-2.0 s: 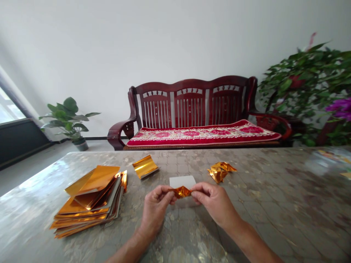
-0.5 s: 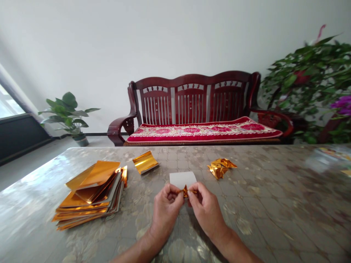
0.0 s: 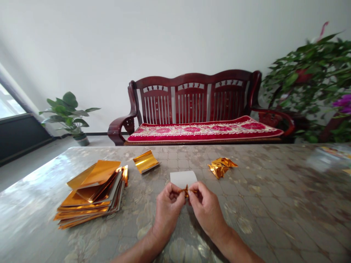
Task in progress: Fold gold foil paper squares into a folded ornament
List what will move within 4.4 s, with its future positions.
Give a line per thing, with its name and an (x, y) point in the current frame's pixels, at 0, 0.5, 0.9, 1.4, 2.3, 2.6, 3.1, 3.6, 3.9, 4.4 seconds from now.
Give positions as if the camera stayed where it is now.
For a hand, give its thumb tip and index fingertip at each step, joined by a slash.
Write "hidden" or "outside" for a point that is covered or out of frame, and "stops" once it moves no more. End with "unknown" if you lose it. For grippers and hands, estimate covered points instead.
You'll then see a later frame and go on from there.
folded gold foil ornament: (186, 193) (187, 194) (187, 193) (185, 187) (186, 187) (185, 186) (184, 184) (187, 181) (197, 173) (235, 166)
left hand: (185, 192)/(180, 196) (185, 194)/(182, 201) (185, 197)/(184, 206) (182, 187)/(179, 191) (179, 186)/(179, 189) (177, 186)/(178, 187) (175, 183)/(177, 183) (174, 184)/(170, 172) (170, 187)/(170, 176) (172, 189)/(173, 182)
right hand: (189, 190)/(190, 195) (190, 192)/(190, 198) (192, 195)/(190, 201) (192, 187)/(192, 191) (194, 189)/(191, 184) (193, 188)/(191, 188) (196, 188)/(191, 183) (200, 184)/(197, 182) (208, 177)/(206, 177) (247, 169)/(246, 169)

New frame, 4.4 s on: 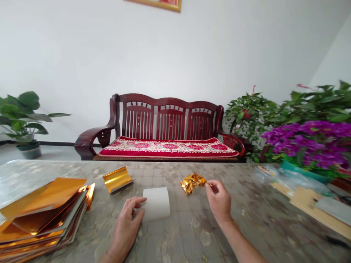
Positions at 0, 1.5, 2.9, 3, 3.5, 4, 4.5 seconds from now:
gold foil square with white back: (156, 204) (156, 204) (157, 202) (159, 203) (162, 199) stops
left hand: (143, 207)/(145, 200) (146, 207)/(144, 205) (148, 206)/(149, 198) (148, 206)/(151, 200) (156, 216)/(159, 216) (156, 212)/(157, 218) (154, 216)/(150, 222)
right hand: (208, 184)/(208, 184) (200, 184)/(200, 184) (177, 212)/(165, 204) (177, 213)/(165, 207) (173, 212)/(168, 214) (172, 210)/(172, 216) (173, 209)/(175, 217)

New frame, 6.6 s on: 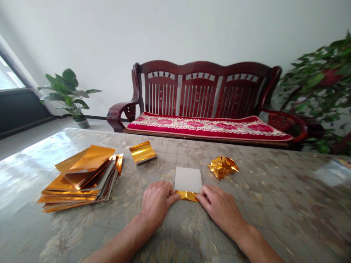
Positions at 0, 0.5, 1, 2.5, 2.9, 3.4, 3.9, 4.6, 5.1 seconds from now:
gold foil square with white back: (188, 184) (189, 184) (188, 184) (188, 184) (188, 184) (189, 185) (190, 180) (181, 181) (188, 185)
left hand: (178, 194)/(171, 198) (176, 192)/(171, 198) (175, 193)/(171, 198) (179, 209)/(182, 206) (171, 210)/(174, 208) (172, 207)/(174, 204) (176, 196)/(172, 190) (179, 190)/(181, 192) (184, 198)/(182, 201)
right hand: (199, 193)/(204, 199) (200, 193)/(204, 199) (199, 193)/(205, 199) (196, 203)/(193, 202) (205, 200)/(205, 208) (212, 193)/(206, 195) (203, 192)/(197, 188) (200, 197)/(196, 188) (201, 198)/(200, 202)

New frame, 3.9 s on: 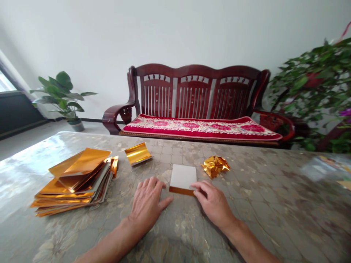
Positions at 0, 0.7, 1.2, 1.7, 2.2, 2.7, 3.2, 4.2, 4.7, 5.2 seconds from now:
gold foil square with white back: (183, 180) (174, 180) (181, 184) (179, 187) stops
left hand: (170, 196)/(166, 190) (172, 189)/(175, 191) (177, 197)/(176, 200) (174, 196)/(173, 202) (171, 194)/(166, 201) (172, 192)/(163, 199) stops
right hand: (196, 191)/(190, 187) (192, 195)/(188, 187) (193, 196)/(193, 200) (192, 197)/(192, 201) (192, 195)/(193, 201) (193, 194)/(195, 200) stops

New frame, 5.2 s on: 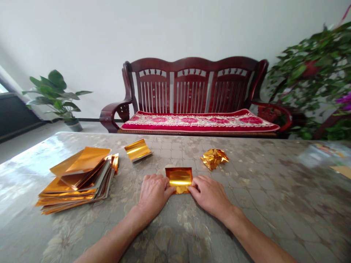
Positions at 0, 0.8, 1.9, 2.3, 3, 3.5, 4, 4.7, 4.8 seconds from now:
gold foil square with white back: (179, 180) (179, 177) (180, 180) (179, 176) (181, 175) (176, 175) (181, 190) (184, 188) (183, 188)
left hand: (175, 187)/(167, 191) (178, 199)/(180, 197) (169, 193)/(168, 196) (171, 189)/(171, 192) (178, 186)/(182, 186) (186, 195)/(193, 192) (173, 182)/(177, 181) (172, 194)/(179, 191) (173, 195)/(179, 192)
right hand: (192, 185)/(195, 190) (187, 191)/(185, 192) (198, 190)/(198, 191) (194, 184)/(196, 188) (191, 183)/(187, 174) (190, 183)/(185, 179) (194, 182)/(188, 180) (197, 190)/(191, 191) (197, 191)/(190, 192)

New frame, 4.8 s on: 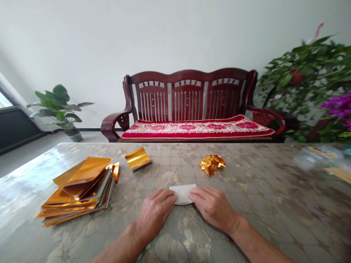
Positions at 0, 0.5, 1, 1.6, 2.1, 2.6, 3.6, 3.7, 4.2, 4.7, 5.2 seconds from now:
gold foil square with white back: (183, 194) (183, 184) (181, 188) stops
left hand: (173, 202)/(178, 199) (170, 194)/(177, 192) (176, 200)/(178, 200) (176, 198)/(177, 201) (174, 193)/(173, 198) (173, 192)/(169, 198) (173, 190)/(166, 197) (172, 190)/(165, 198) (173, 191)/(166, 198) (172, 196)/(168, 199) (173, 198)/(173, 199)
right hand: (196, 197)/(189, 198) (198, 192)/(188, 191) (192, 198)/(187, 197) (189, 197)/(188, 199) (189, 193)/(189, 195) (190, 190)/(191, 194) (191, 188)/(192, 192) (191, 188)/(193, 193) (188, 193)/(193, 195) (190, 194)/(194, 196) (190, 198)/(187, 194)

